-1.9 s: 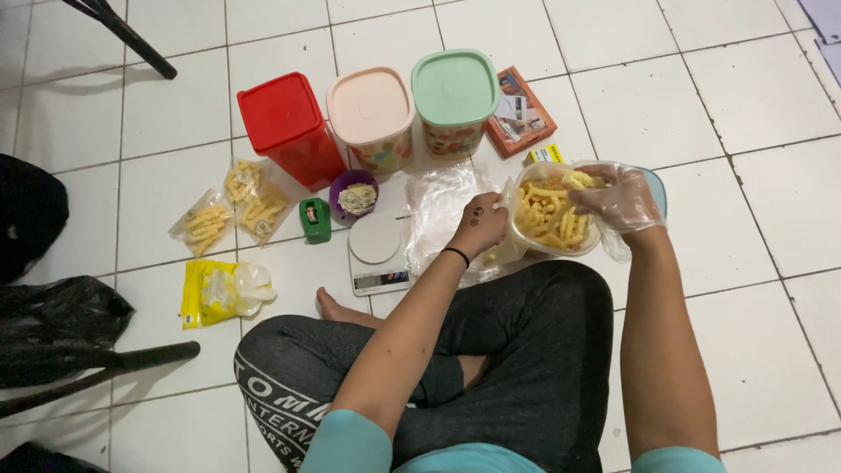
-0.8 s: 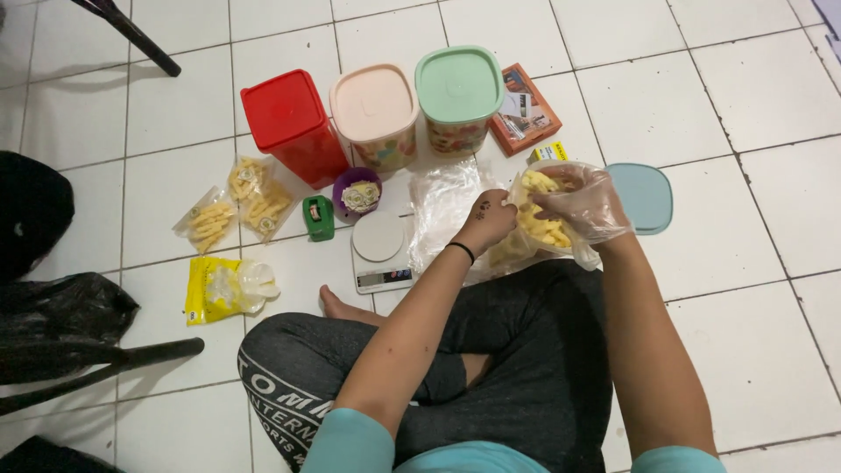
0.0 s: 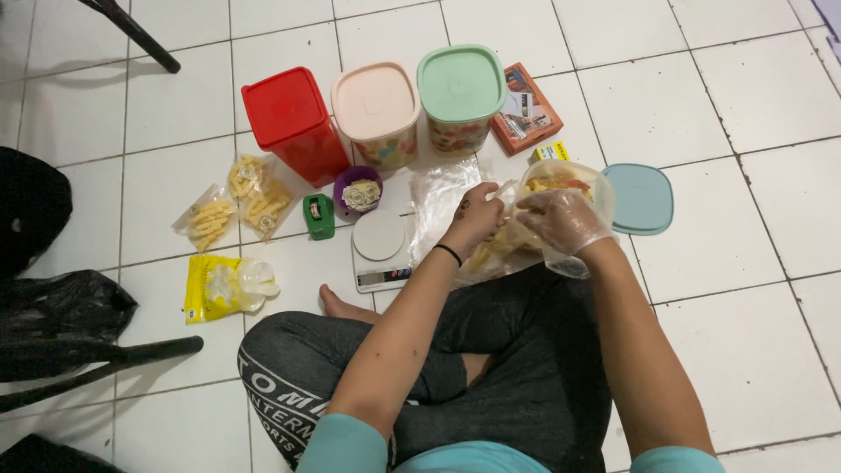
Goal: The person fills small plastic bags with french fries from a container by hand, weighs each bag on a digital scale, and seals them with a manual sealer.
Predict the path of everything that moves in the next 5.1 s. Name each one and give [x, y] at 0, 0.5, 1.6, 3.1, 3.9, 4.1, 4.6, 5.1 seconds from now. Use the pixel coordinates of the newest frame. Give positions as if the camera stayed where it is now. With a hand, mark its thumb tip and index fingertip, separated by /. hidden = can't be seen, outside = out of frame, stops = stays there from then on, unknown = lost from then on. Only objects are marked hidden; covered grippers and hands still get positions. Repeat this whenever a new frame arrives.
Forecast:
small clear plastic bag: [499, 239] [519, 204] [499, 230] [485, 240] [487, 240] [483, 236] [481, 229] [493, 223]
handful of yellow fries: [506, 238] [509, 208] [490, 226] [475, 238] [476, 238] [474, 235] [473, 225] [478, 231]
left hand: [497, 201]/[493, 189] [460, 179]/[454, 178] [487, 230]/[475, 215] [489, 234]/[477, 210] [488, 237]/[480, 218] [480, 229]/[475, 218] [493, 235]/[481, 215] [484, 237]/[475, 217]
right hand: [520, 218]/[523, 206] [529, 187]/[524, 197] [516, 236]/[510, 226] [515, 255]/[517, 246] [511, 246]/[513, 241] [505, 244]/[509, 241] [490, 239]/[502, 239] [516, 222]/[513, 221]

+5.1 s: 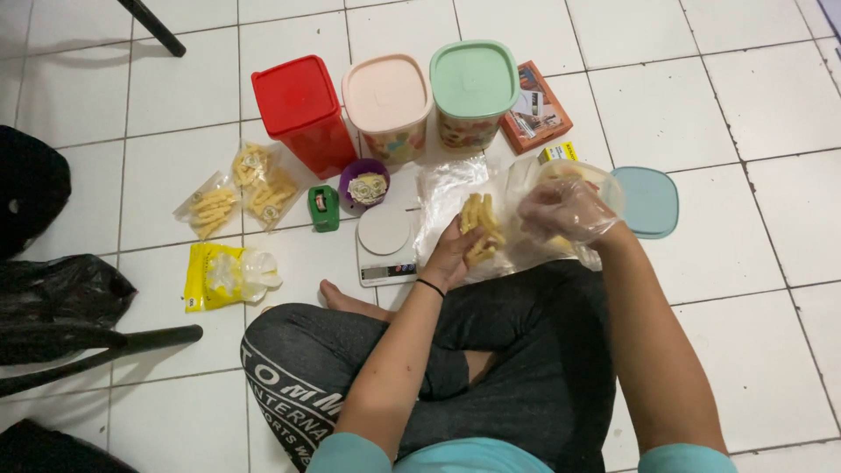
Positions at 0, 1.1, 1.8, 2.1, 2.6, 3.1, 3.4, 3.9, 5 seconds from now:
small clear plastic bag: [497, 218] [447, 198] [400, 233] [370, 220] [372, 214] [376, 217] [375, 219] [378, 219] [419, 224]
handful of yellow fries: [481, 226] [436, 219] [404, 248] [375, 239] [377, 227] [379, 232] [377, 232] [380, 231] [412, 230]
left hand: [487, 232]/[478, 212] [441, 218]/[439, 211] [376, 221]/[380, 210] [345, 209]/[350, 209] [330, 212]/[329, 209] [334, 218]/[334, 213] [338, 219]/[339, 216] [370, 237]/[367, 244] [411, 227]/[407, 219]
right hand: [522, 217]/[518, 216] [532, 177]/[510, 172] [417, 208]/[412, 214] [397, 216]/[397, 215] [399, 204]/[407, 201] [416, 215]/[427, 204] [414, 216]/[424, 205] [404, 208]/[421, 193] [469, 217]/[467, 211]

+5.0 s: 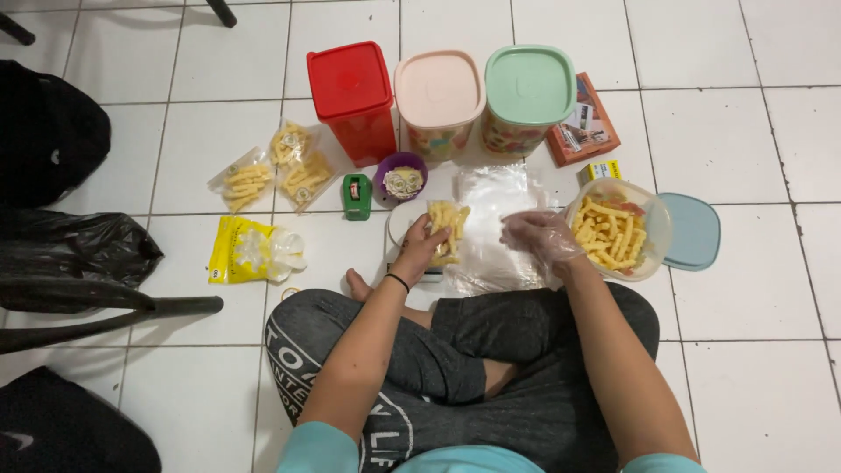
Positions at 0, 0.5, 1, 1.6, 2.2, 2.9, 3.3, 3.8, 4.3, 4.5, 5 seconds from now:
small clear plastic bag: [455, 223] [477, 265] [487, 253] [498, 255] [516, 251] [514, 249] [514, 248] [512, 246] [517, 239] [517, 238] [513, 230]
handful of yellow fries: [447, 229] [458, 246] [472, 267] [483, 267] [502, 263] [500, 262] [500, 260] [498, 254] [502, 248] [504, 247] [503, 241]
few yellow fries: hidden hidden hidden hidden [565, 220] [548, 231] [542, 227] [548, 220] [603, 211] hidden hidden
left hand: [447, 225]/[442, 217] [493, 232]/[476, 244] [471, 226]/[467, 237] [505, 234]/[506, 223] [517, 229]/[520, 212] [516, 228]/[520, 209] [514, 222]/[517, 207] [510, 215]/[514, 202] [508, 212]/[510, 200] [507, 210]/[508, 199] [491, 199]/[495, 191]
right hand: [511, 223]/[508, 216] [478, 253]/[497, 258] [500, 238]/[513, 239] [573, 233]/[581, 222] [563, 231]/[558, 210] [546, 236]/[541, 223] [548, 239]/[540, 226] [559, 239]/[550, 222] [586, 207]/[591, 198] [602, 226]/[603, 217] [516, 241]/[553, 208]

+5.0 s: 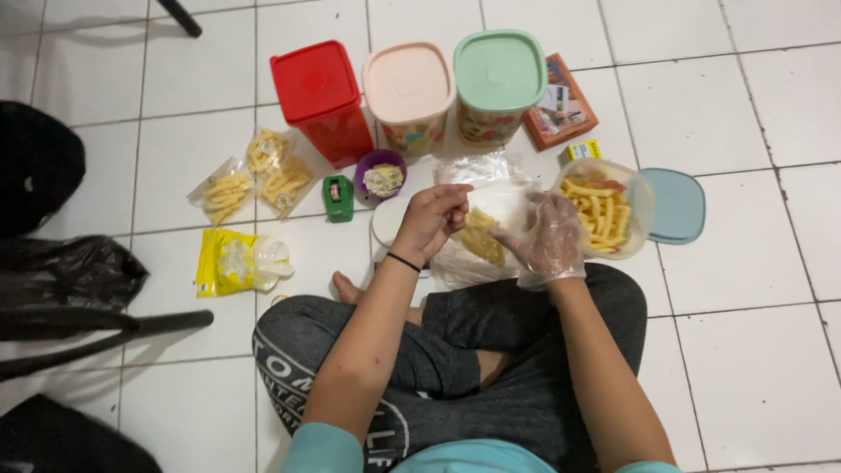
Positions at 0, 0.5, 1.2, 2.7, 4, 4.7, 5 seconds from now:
small clear plastic bag: [490, 223] [450, 221] [423, 236] [391, 210] [393, 208] [306, 175] [297, 176]
handful of yellow fries: [481, 235] [451, 238] [422, 250] [390, 224] [394, 222] [300, 199] [294, 197]
left hand: [465, 194]/[470, 185] [434, 209]/[409, 176] [396, 212]/[409, 226] [349, 208]/[352, 209] [372, 210]/[369, 212] [272, 178]/[290, 179] [263, 175]/[286, 176]
right hand: [494, 234]/[530, 198] [476, 208]/[475, 211] [428, 230]/[437, 218] [416, 194]/[432, 187] [416, 196]/[419, 193] [386, 171]/[387, 173] [398, 183]/[400, 180]

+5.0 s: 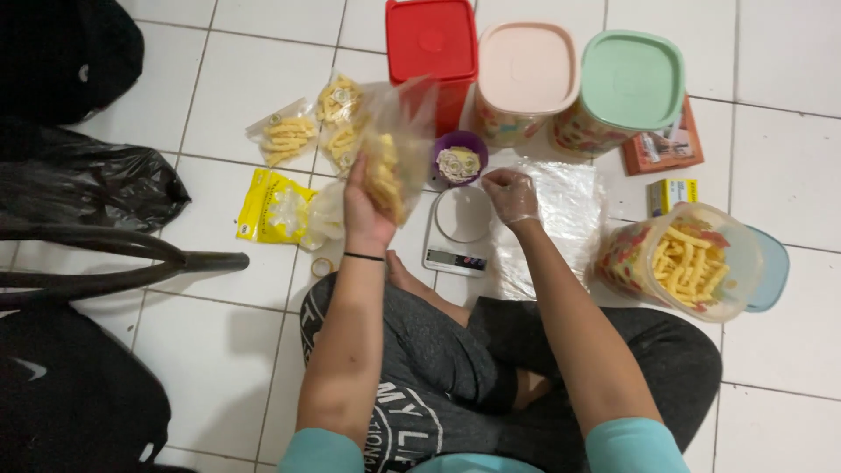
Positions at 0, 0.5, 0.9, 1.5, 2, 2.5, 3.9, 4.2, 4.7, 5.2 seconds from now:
small clear plastic bag: [392, 155] [430, 141] [434, 147] [466, 186] [477, 207] [475, 204] [482, 208] [479, 212] stops
handful of yellow fries: [382, 177] [412, 157] [415, 163] [446, 189] [463, 207] [464, 203] [467, 207] [466, 210] [469, 214] [473, 214]
small round paper label: hidden hidden hidden [531, 175] [482, 221] [473, 213] hidden hidden hidden hidden
left hand: [358, 146]/[377, 150] [390, 135]/[398, 134] [395, 144]/[400, 143] [436, 180]/[431, 164] [466, 203]/[457, 182] [451, 189]/[452, 185] [464, 200]/[458, 184] [469, 208]/[461, 188] stops
right hand: [481, 181]/[483, 178] [438, 167]/[462, 127] [467, 130]/[472, 141] [536, 183]/[542, 171] [485, 220]/[491, 217] [484, 211]/[482, 208] [502, 211]/[511, 192] [498, 221]/[496, 207] [495, 227]/[499, 205] [507, 216]/[509, 207]

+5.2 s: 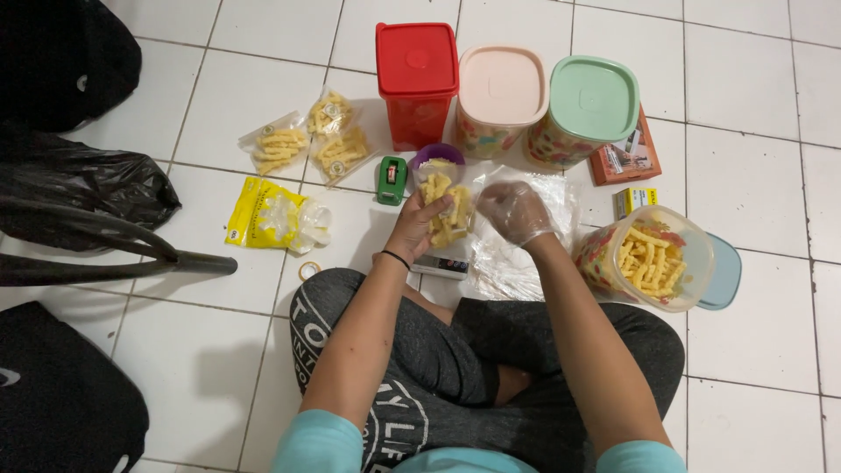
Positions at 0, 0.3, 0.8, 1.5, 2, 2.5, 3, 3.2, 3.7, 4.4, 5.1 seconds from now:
small clear plastic bag: [456, 206] [458, 205] [478, 194] [483, 231] [482, 245] stops
handful of yellow fries: [447, 208] [442, 207] [469, 216] [481, 250] [479, 258] [482, 259] [487, 259] [490, 256] stops
left hand: [446, 200]/[439, 182] [440, 194]/[437, 183] [482, 236]/[466, 187] [475, 229]/[479, 229] [467, 218]/[474, 215] [463, 217]/[473, 211] [461, 221]/[473, 219] [468, 223]/[475, 219] stops
right hand: [478, 203]/[479, 196] [515, 185]/[507, 170] [501, 185]/[498, 178] [519, 221]/[522, 222] [515, 226]/[514, 225] [519, 231]/[517, 216] [525, 233]/[520, 224] [524, 230]/[520, 223] [515, 238]/[524, 217] [521, 237]/[520, 227] [518, 241]/[519, 226]

